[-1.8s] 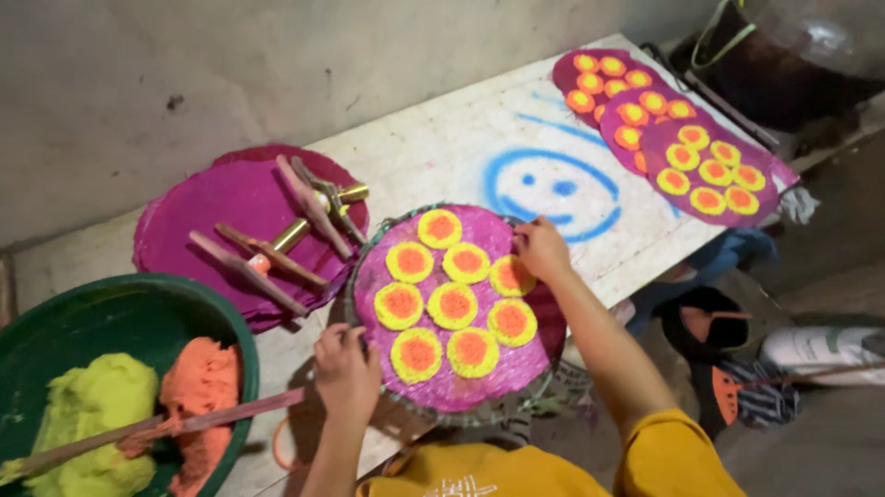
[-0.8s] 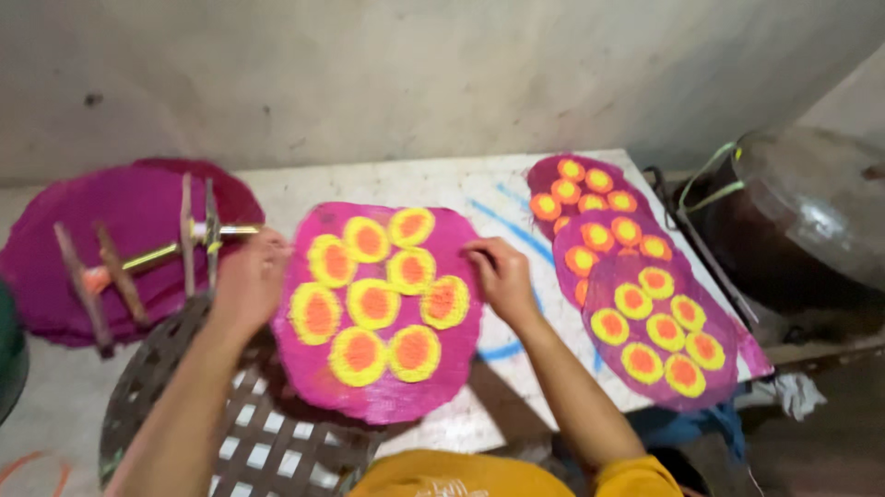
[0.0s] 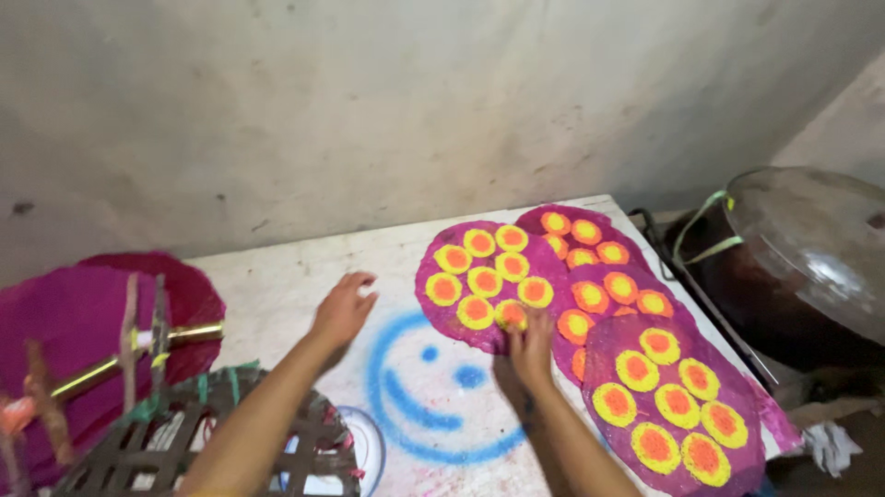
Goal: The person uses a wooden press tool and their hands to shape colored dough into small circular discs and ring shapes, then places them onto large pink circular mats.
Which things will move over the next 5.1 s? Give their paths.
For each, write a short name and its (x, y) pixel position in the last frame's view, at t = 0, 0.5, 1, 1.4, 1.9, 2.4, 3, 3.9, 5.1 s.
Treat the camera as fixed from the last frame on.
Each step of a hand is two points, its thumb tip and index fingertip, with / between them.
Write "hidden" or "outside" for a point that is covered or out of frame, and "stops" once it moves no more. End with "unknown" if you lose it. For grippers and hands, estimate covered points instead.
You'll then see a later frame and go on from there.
pink mat with nine yellow-orange dough discs: (487, 283) (443, 291) stops
round woven bamboo tray: (207, 456) (207, 456) outside outside outside outside stops
wooden press with brass nozzle and orange dough: (33, 403) (33, 403) (33, 403) (33, 403) (33, 403) (33, 403) (33, 403) (8, 459) (13, 483)
dark wooden press with brass nozzle: (149, 338) (149, 338) (149, 338) (149, 338) (149, 338) (149, 338) (105, 367) (227, 328) (170, 350)
bunch of bright pink round mats: (69, 352) (69, 352) (69, 352) (69, 352) (69, 352) (69, 352) (69, 352) (69, 352) outside
left hand: (374, 298)/(371, 283) outside outside outside outside outside outside outside outside
right hand: (512, 326)/(523, 306) (369, 418)/(367, 395) (374, 445)/(371, 423) (369, 473)/(371, 449) (252, 492)/(263, 460) (14, 477)/(29, 407) (84, 408)/(95, 396) (221, 339)/(252, 301) (24, 240)/(45, 201)

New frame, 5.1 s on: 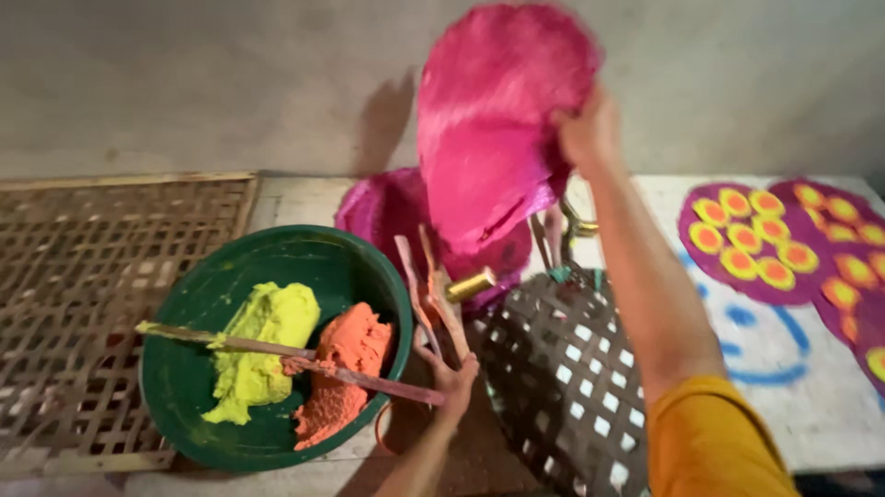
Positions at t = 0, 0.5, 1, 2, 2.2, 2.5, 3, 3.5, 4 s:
wooden press with brass nozzle and orange dough: (437, 295) (436, 282) (418, 272) (675, 320) (724, 336) (743, 337) (738, 344) (587, 374) (531, 360)
bunch of bright pink round mats: (501, 121) (599, 378) stops
thin orange ring mold: (393, 428) (393, 428) (393, 428) (393, 428) (393, 428) (393, 428) (430, 417) (531, 395) (531, 395)
pinkish wooden dough spatula: (366, 381) (366, 381) (366, 381) (340, 421) (330, 440) stops
left hand: (473, 355)/(424, 327) (466, 333)/(412, 309) (460, 317)/(398, 292) (420, 451)/(360, 449) (408, 469)/(375, 450) (376, 458)/(368, 457) (416, 427)/(413, 420) (475, 337)/(505, 309) (409, 329)/(445, 331)
right hand: (555, 116)/(575, 89) (683, 401)/(695, 381) (672, 384)/(713, 354) (655, 407)/(654, 354) (687, 408)/(702, 353) (703, 412)/(708, 362) (705, 424)/(696, 375) (653, 402)/(623, 429) (581, 357)/(604, 400)

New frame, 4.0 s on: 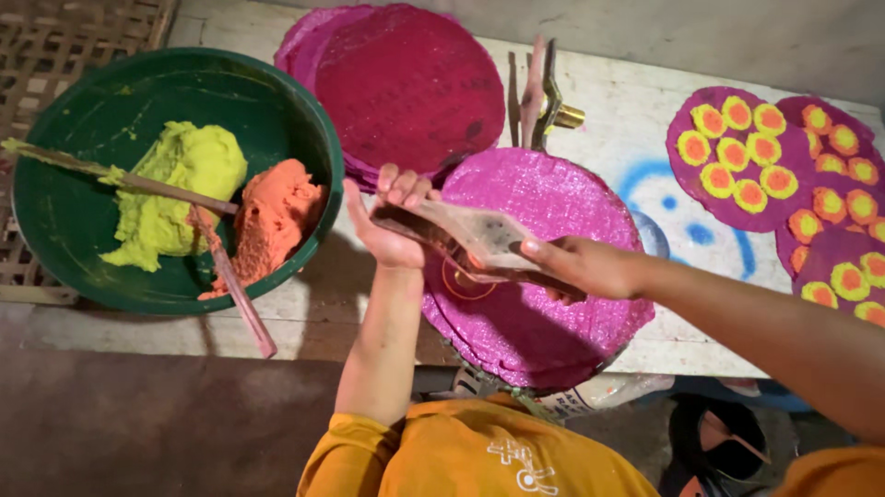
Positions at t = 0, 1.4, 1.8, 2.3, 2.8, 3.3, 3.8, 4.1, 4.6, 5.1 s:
wooden press with brass nozzle and orange dough: (477, 242) (604, 207) (672, 233) (642, 233) (494, 190) (491, 201) (484, 196) (555, 169) (667, 223) (698, 268)
thin orange ring mold: (469, 275) (470, 270) (472, 270) (479, 217) stops
left hand: (342, 183)/(383, 193) (482, 291)/(450, 218) (477, 303)/(448, 227) (467, 216)/(463, 172) (399, 115)/(419, 137) (408, 139)/(417, 159) (402, 127)/(408, 150) (445, 114)/(469, 120) (653, 298)/(689, 236) (698, 371)/(762, 338)
right hand: (530, 245)/(544, 294) (661, 241)/(618, 272) (721, 288)/(642, 289) (688, 278)/(620, 290) (541, 188)/(550, 234) (533, 197)/(549, 232) (518, 200)/(528, 236) (614, 175)/(613, 225) (672, 243)/(625, 271) (665, 283)/(630, 320)

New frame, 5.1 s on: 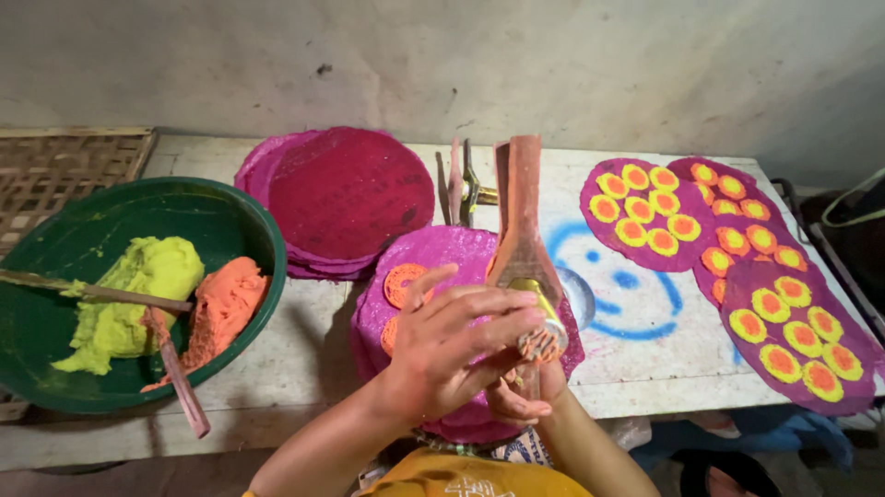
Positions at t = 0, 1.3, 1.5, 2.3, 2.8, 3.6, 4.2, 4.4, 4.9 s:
round woven bamboo tray: hidden (519, 431) (519, 431) (519, 431) (519, 431) (519, 431) (519, 431) (483, 431) (544, 403)
wooden press with brass nozzle and orange dough: (528, 283) (556, 276) (536, 348) (505, 436) (436, 359) (399, 348) (268, 359) (270, 368) (133, 443)
bunch of bright pink round mats: (459, 331) (459, 331) (459, 331) (459, 331) (459, 331) (459, 331) (459, 331) (460, 335) (586, 273)
left hand: (522, 357)/(536, 316) (552, 339)/(551, 288) (565, 401)/(562, 340) (448, 412)/(465, 392) (435, 397)/(447, 385) (397, 393)/(411, 376) (290, 362)/(292, 348) (295, 386)/(297, 369) (199, 456)/(191, 440)
right hand: (540, 306)/(502, 337) (570, 305)/(536, 354) (587, 376)/(578, 364) (644, 435)/(637, 431) (521, 302)/(516, 277) (542, 353)/(499, 342) (554, 360)/(592, 346) (541, 382)/(535, 368) (661, 354)/(649, 337)

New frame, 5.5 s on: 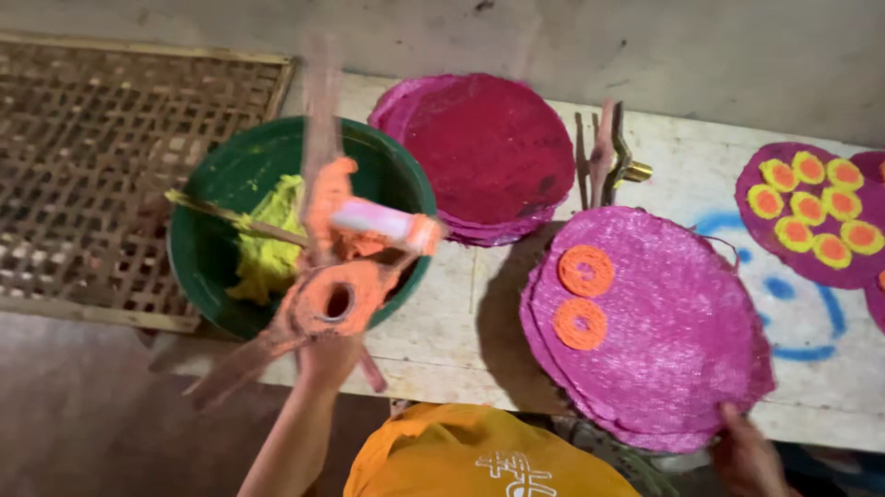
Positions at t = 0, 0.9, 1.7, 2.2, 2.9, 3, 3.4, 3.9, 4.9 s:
wooden press with brass nozzle and orange dough: (335, 276) (316, 313) (357, 258) (401, 271) (366, 290) (359, 292) (348, 283) (345, 277) (348, 274)
bunch of bright pink round mats: (643, 329) (583, 308) stops
thin wooden skewer: hidden hidden (525, 267) (531, 296) (377, 346) (372, 356) (356, 345) (364, 337) (362, 334)
left hand: (363, 301)/(356, 286) (333, 311)/(314, 242) (381, 292)/(390, 273) (427, 316)/(428, 285) (354, 274)/(348, 242) (336, 265)/(342, 239) (367, 292)/(328, 234) (369, 286)/(326, 217) (361, 270)/(325, 218)
right hand: (732, 396)/(730, 390) (352, 302)/(355, 307) (542, 268)/(548, 270) (549, 296)/(559, 291) (402, 368)/(400, 352) (369, 355)/(364, 341) (360, 340)/(331, 312) (349, 318)/(330, 300) (351, 324)/(334, 302)

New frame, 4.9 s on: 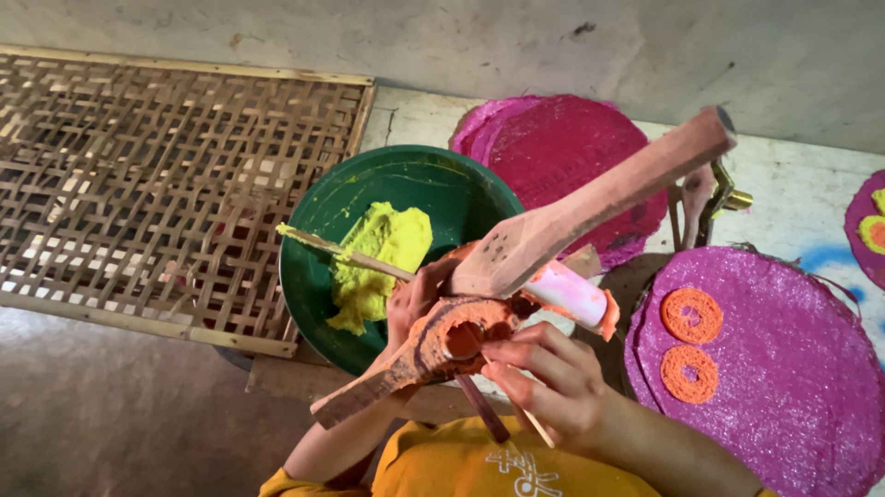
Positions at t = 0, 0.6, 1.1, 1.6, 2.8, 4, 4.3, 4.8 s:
wooden press with brass nozzle and orange dough: (477, 318) (474, 312) (445, 271) (445, 294) (473, 321) (472, 313) stops
thin wooden skewer: (519, 398) (530, 402) (624, 312) (639, 310) (516, 394) (525, 386) (518, 374) (508, 357)
left hand: (488, 313)/(455, 259) (475, 296)/(459, 258) (478, 304)/(470, 283) (490, 333)/(497, 305) (493, 318)/(463, 257) (487, 304)/(461, 248) (494, 320)/(464, 251) (498, 320)/(465, 254)
right hand: (498, 381)/(492, 365) (507, 393)/(515, 381) (666, 308)/(671, 314) (659, 310)/(664, 305) (504, 377)/(494, 360) (513, 373)/(505, 360) (508, 354)/(499, 349) (508, 357)/(502, 351)

